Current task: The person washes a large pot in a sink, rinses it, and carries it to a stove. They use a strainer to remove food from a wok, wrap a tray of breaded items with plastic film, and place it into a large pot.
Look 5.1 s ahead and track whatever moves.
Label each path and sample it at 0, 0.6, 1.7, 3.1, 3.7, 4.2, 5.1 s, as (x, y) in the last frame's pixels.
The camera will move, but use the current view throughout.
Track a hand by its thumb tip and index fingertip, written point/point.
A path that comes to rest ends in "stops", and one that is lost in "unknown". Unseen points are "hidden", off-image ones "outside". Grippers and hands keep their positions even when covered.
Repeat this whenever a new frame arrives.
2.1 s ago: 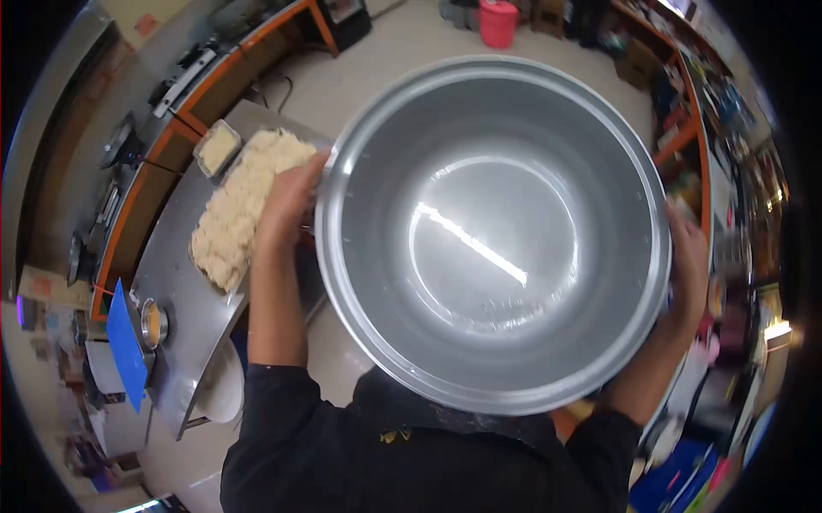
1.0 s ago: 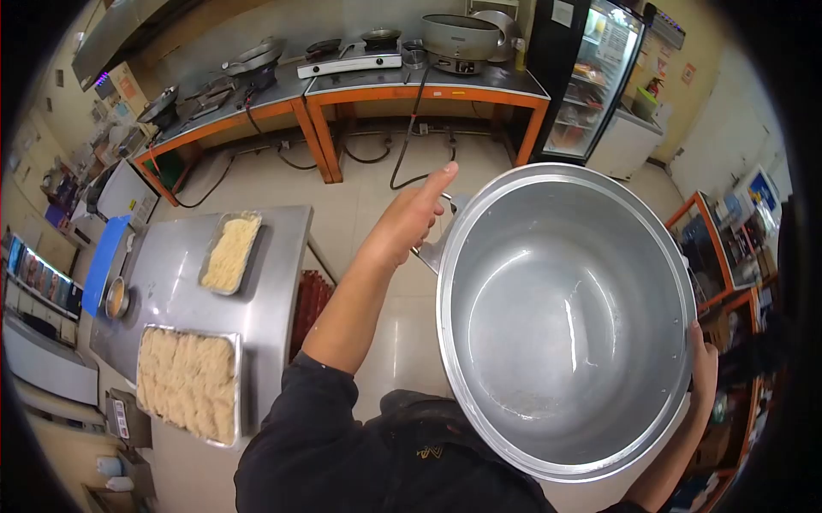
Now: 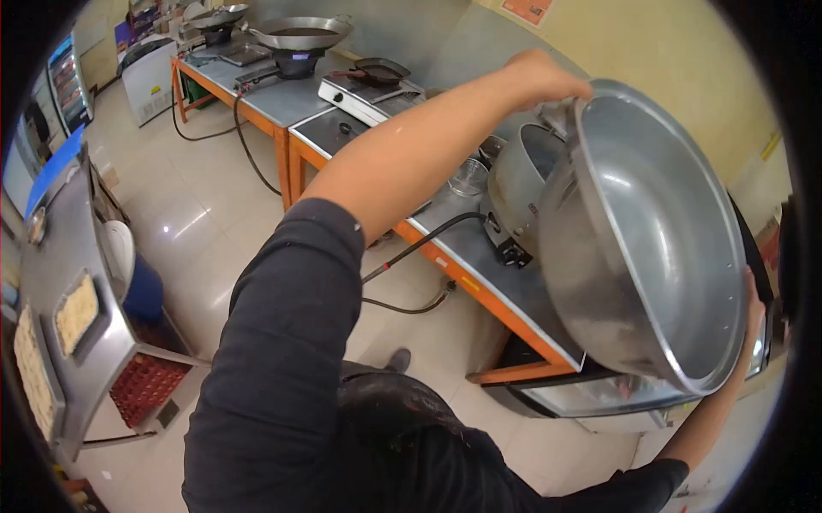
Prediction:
large metal pot: (646, 240) (592, 180) (556, 223) hidden hidden (337, 15) (337, 15)
left hand: (592, 96)/(569, 91) (553, 90)/(534, 93) (535, 119)/(513, 122) (153, 223)/(159, 239) (123, 156)/(120, 169) (142, 116)/(136, 126) (158, 111)/(150, 116)
right hand: (741, 273)/(733, 286) (677, 165)/(674, 173) (628, 203)/(614, 213) (229, 26)/(222, 41) (231, 20)/(226, 21) (240, 19)/(235, 20) (236, 14)/(232, 19)

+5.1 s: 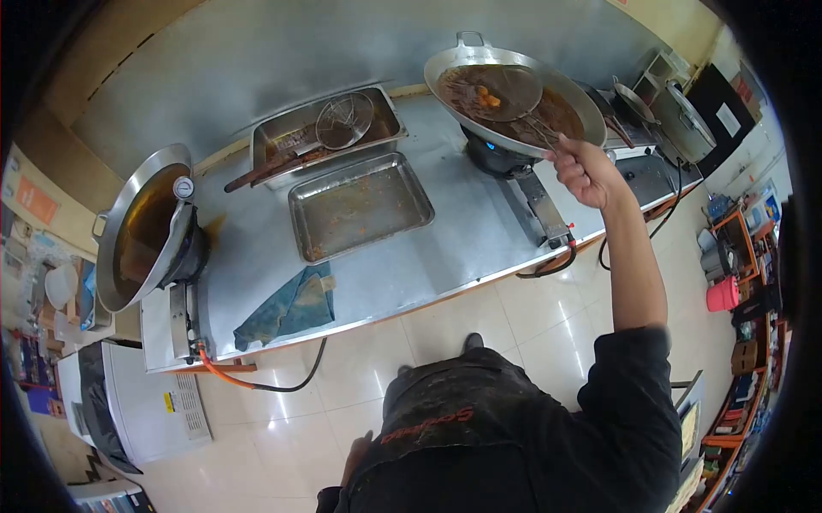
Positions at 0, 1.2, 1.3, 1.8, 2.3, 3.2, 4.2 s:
wire-handled mesh strainer: (493, 94) (561, 119) (581, 120) (615, 125) (615, 131) (493, 129) (496, 123)
left hand: (372, 430)/(373, 446) (533, 298)/(521, 309) (555, 269)/(551, 277) (557, 245)/(561, 248) stops
right hand: (561, 134)/(549, 152) (564, 167)/(558, 175) (566, 170)/(562, 178) (598, 181)/(600, 188) (606, 185)/(603, 190) (605, 176)/(579, 184) (601, 181)/(579, 190)

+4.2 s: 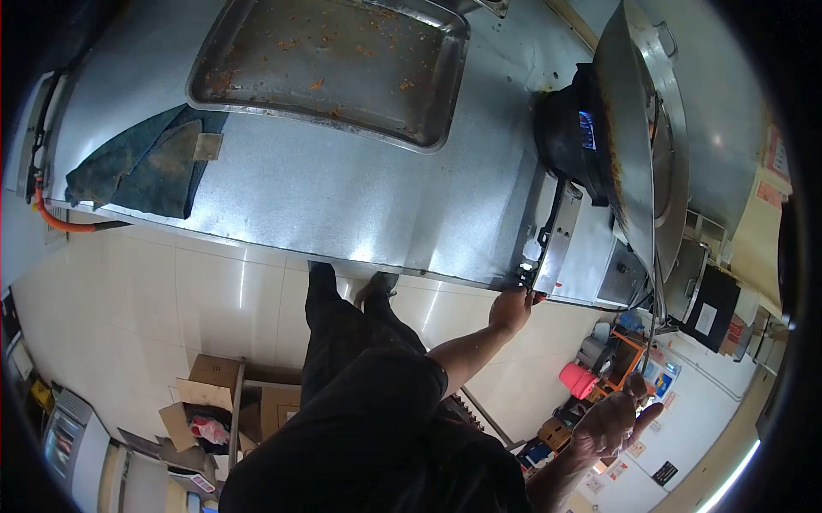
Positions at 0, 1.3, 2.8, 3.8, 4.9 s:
wire-handled mesh strainer: (660, 173) (754, 269) (740, 339) hidden hidden
left hand: (533, 293)/(524, 298) (370, 323)/(336, 321) (290, 416)/(291, 421) (271, 426)/(282, 430) (131, 392)/(144, 391)
right hand: (660, 401)/(644, 390) (696, 364)/(691, 368) (666, 396)/(653, 392) (399, 342)/(395, 340) (168, 270)/(184, 265)

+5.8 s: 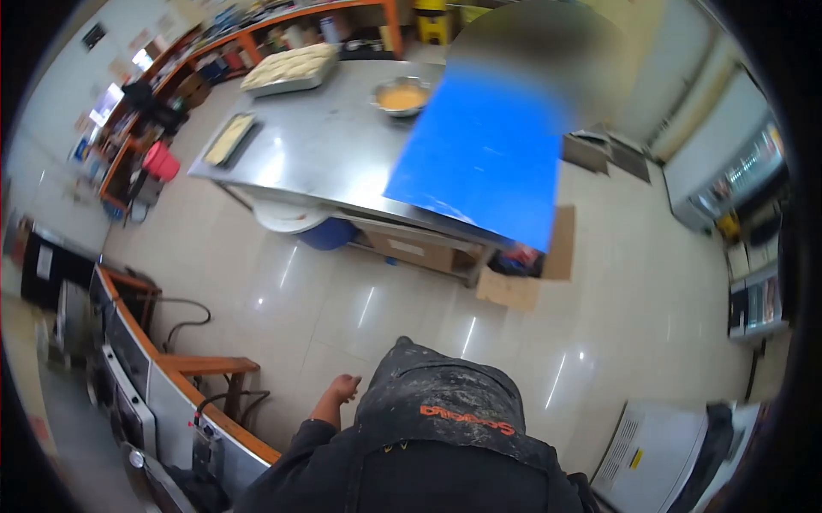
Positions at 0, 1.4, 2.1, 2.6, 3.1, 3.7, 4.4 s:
left hand: (360, 376)/(356, 384) (235, 357)/(242, 362) (156, 280)/(158, 284) (145, 219)/(146, 225) (185, 127)/(186, 131) (234, 76)/(234, 78) (278, 36)/(276, 39)
right hand: (520, 442)/(524, 442) (226, 150)/(228, 152) (227, 149)/(232, 156) (196, 111)/(195, 119) (221, 90)/(224, 92) (294, 77)/(297, 80) (374, 34)/(380, 34)

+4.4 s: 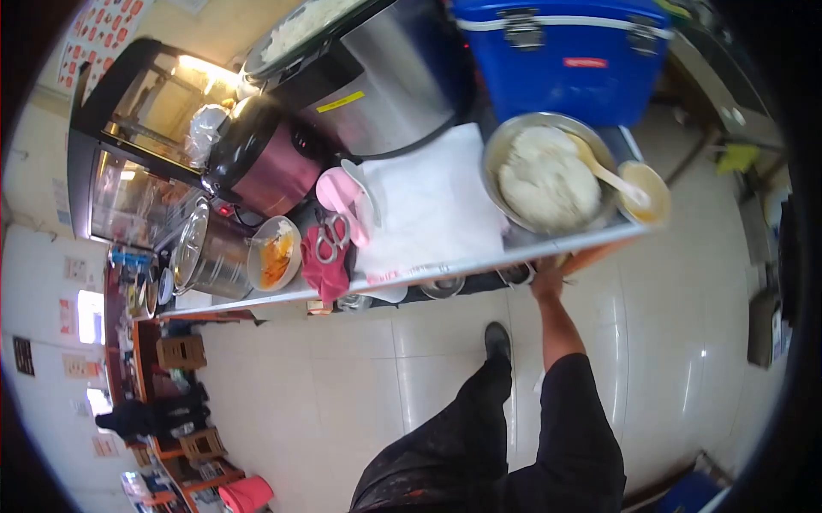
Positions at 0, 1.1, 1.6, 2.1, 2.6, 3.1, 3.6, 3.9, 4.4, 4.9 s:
yellow roll of plastic film: (552, 262) (509, 413) outside outside outside hidden outside hidden hidden hidden
left hand: (315, 506)/(317, 503) outside outside unknown
right hand: (533, 277)/(543, 264) (490, 447)/(490, 432) outside unknown

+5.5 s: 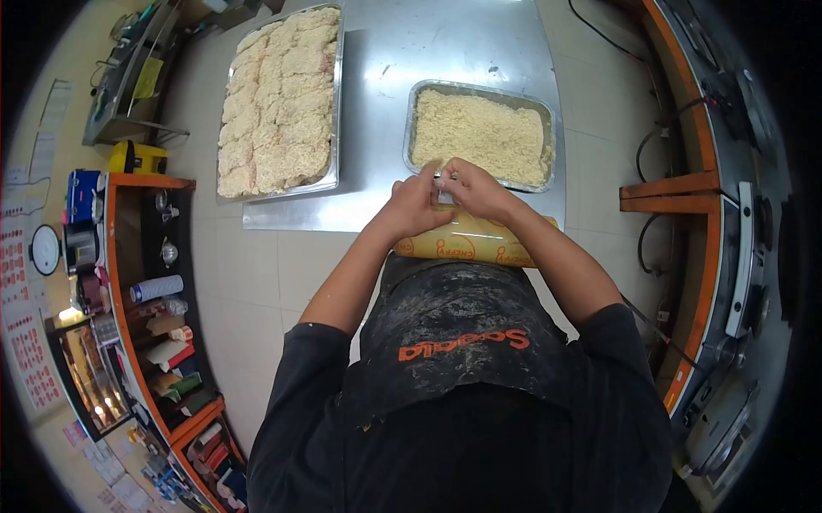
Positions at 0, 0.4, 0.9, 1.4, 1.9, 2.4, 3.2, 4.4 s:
yellow roll of plastic film: (473, 237) (476, 235) (476, 237) (482, 239) (485, 237) (485, 239) (520, 263) (518, 206)
left hand: (455, 214)/(441, 180) (461, 208)/(435, 201) (468, 199)/(435, 203) (465, 201)/(431, 203) (466, 196)/(432, 204) (464, 196)/(433, 203) (571, 265)/(558, 231) (580, 303)/(583, 265)
right hand: (441, 182)/(447, 184) (482, 234)/(486, 213) (503, 196)/(505, 193) (549, 229)/(541, 213) (587, 204)/(588, 200) (551, 228)/(557, 209) (537, 323)/(548, 295) (565, 268)/(603, 256)

